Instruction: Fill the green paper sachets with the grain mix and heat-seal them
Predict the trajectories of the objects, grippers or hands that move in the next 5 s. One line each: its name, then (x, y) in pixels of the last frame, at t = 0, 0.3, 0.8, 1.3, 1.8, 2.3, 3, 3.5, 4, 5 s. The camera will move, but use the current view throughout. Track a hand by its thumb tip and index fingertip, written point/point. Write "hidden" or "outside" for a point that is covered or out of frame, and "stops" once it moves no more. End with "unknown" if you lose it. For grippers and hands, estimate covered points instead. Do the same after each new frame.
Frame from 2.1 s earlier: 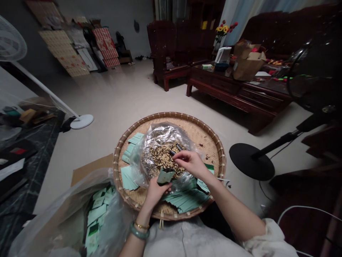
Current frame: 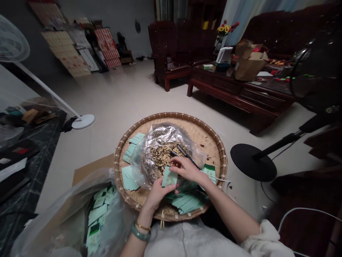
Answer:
green paper sachet: (169, 178) (171, 179) (166, 174) (171, 179) (171, 180) (169, 186) (169, 186) (167, 184) (171, 188) hidden
black handheld heat sealer: (183, 154) (183, 154) (182, 155) (179, 167) (178, 167) (178, 171) (176, 170) (183, 155) (187, 161) (187, 161)
left hand: (178, 186)/(174, 182) (180, 187)/(175, 185) (173, 179)/(173, 176) (179, 185)/(177, 182) (177, 183)/(177, 183) (167, 167)/(170, 168) (174, 177)/(173, 173) (172, 175)/(170, 172) (170, 172)/(169, 176) (155, 173)/(158, 172)
right hand: (169, 167)/(171, 167) (168, 168)/(174, 173) (182, 160)/(182, 148) (179, 172)/(175, 165) (178, 171)/(173, 166) (178, 175)/(171, 170) (177, 177)/(172, 166) (183, 162)/(183, 151) (169, 171)/(173, 175) (176, 169)/(172, 167)

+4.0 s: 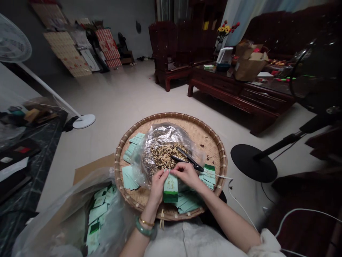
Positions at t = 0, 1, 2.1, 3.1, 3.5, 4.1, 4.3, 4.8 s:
green paper sachet: hidden hidden (166, 191) (174, 193) (176, 197) (172, 199) (173, 199) (170, 180)
left hand: (170, 171)/(169, 175) (155, 172)/(158, 171) (162, 175)/(163, 172) (165, 180)/(166, 171) (167, 183)/(166, 167) (166, 185)/(169, 172) (165, 186)/(171, 176) (167, 182)/(168, 177)
right hand: (169, 170)/(173, 174) (176, 168)/(172, 167) (177, 189)/(176, 189) (178, 188)/(176, 182) (173, 178)/(167, 176) (171, 186)/(169, 187) (171, 181)/(175, 188) (175, 170)/(176, 172)

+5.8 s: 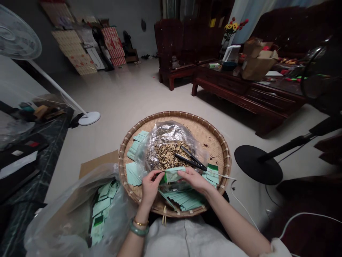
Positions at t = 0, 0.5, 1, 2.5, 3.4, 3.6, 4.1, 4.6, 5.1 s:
green paper sachet: (173, 175) (175, 171) (164, 171) (161, 171) (168, 165) (168, 164) (168, 165) (168, 164) (166, 167)
left hand: (163, 173)/(164, 174) (172, 178)/(171, 163) (165, 174)/(164, 166) (163, 175)/(158, 167) (170, 167)/(168, 158) (170, 168)/(167, 158) stops
right hand: (177, 173)/(171, 177) (174, 169)/(171, 173) (181, 161)/(177, 163) (169, 158)/(166, 151) (181, 156)/(172, 159) (180, 157)/(170, 156) (179, 156)/(170, 156) (174, 154)/(170, 154) (172, 161)/(170, 163)

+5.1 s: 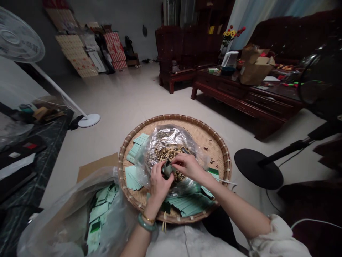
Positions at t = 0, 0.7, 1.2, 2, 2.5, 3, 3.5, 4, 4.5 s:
green paper sachet: (167, 171) (169, 171) (171, 170) (177, 168) (175, 165) (173, 164) (173, 176) (175, 180) (174, 176)
black handheld heat sealer: (187, 153) (187, 153) (187, 153) (187, 153) (187, 153) (187, 153) (187, 153) (187, 153) (189, 159)
left hand: (170, 172)/(166, 161) (172, 174)/(167, 162) (173, 174)/(169, 165) (175, 177)/(175, 174) (175, 177)/(174, 172) (174, 176)/(173, 169) (172, 164)/(171, 165) (176, 170)/(175, 167) (178, 173)/(179, 171)
right hand: (173, 165)/(171, 166) (174, 165)/(172, 166) (176, 169)/(176, 168) (179, 155)/(179, 159) (183, 157)/(183, 152) (182, 159)/(185, 162) (176, 167)/(179, 170) (174, 167)/(178, 169) (187, 163)/(187, 153)

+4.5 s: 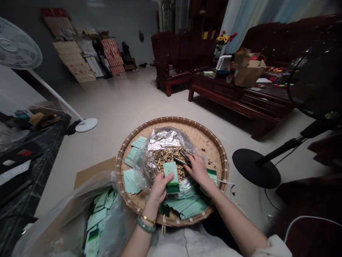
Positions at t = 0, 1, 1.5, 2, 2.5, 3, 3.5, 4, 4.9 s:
green paper sachet: (172, 178) (173, 183) (173, 179) (173, 177) (171, 183) (170, 182) (170, 180) (170, 182) (90, 205)
black handheld heat sealer: (186, 161) (179, 167) (180, 165) (181, 164) (180, 167) (179, 167) (182, 163) (185, 162) (190, 167)
left hand: (176, 175)/(177, 173) (181, 184)/(179, 178) (180, 189)/(178, 184) (180, 188)/(177, 184) (172, 165)/(172, 163) (174, 169)/(173, 165) (174, 173)/(169, 173) (171, 169)/(170, 169) (122, 172)/(126, 173)
right hand: (185, 164)/(185, 155) (179, 171)/(176, 166) (181, 169)/(177, 165) (182, 169)/(179, 163) (179, 173)/(175, 168) (178, 172)/(175, 168) (180, 172)/(177, 166) (178, 164)/(177, 163) (171, 178)/(173, 184)

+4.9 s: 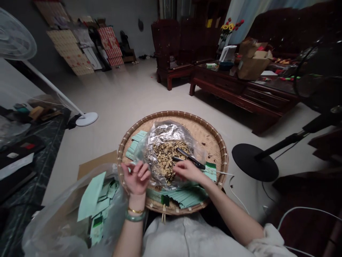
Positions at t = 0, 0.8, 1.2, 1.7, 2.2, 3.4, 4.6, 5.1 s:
green paper sachet: hidden (167, 165) (170, 176) (169, 173) (169, 173) (168, 173) (158, 170) (164, 162)
left hand: (122, 165)/(126, 166) (169, 167)/(168, 168) (171, 172)/(170, 173) (166, 172)/(167, 171) (163, 174)/(164, 170) (166, 178)/(167, 165) (161, 173)/(156, 162) (166, 166)/(162, 154)
right hand: (171, 170)/(173, 176) (173, 171)/(174, 163) (172, 166)/(166, 158) (174, 168)/(174, 170) (175, 172)/(175, 174) (168, 171)/(171, 180) (165, 154)/(162, 151) (171, 152)/(165, 152)

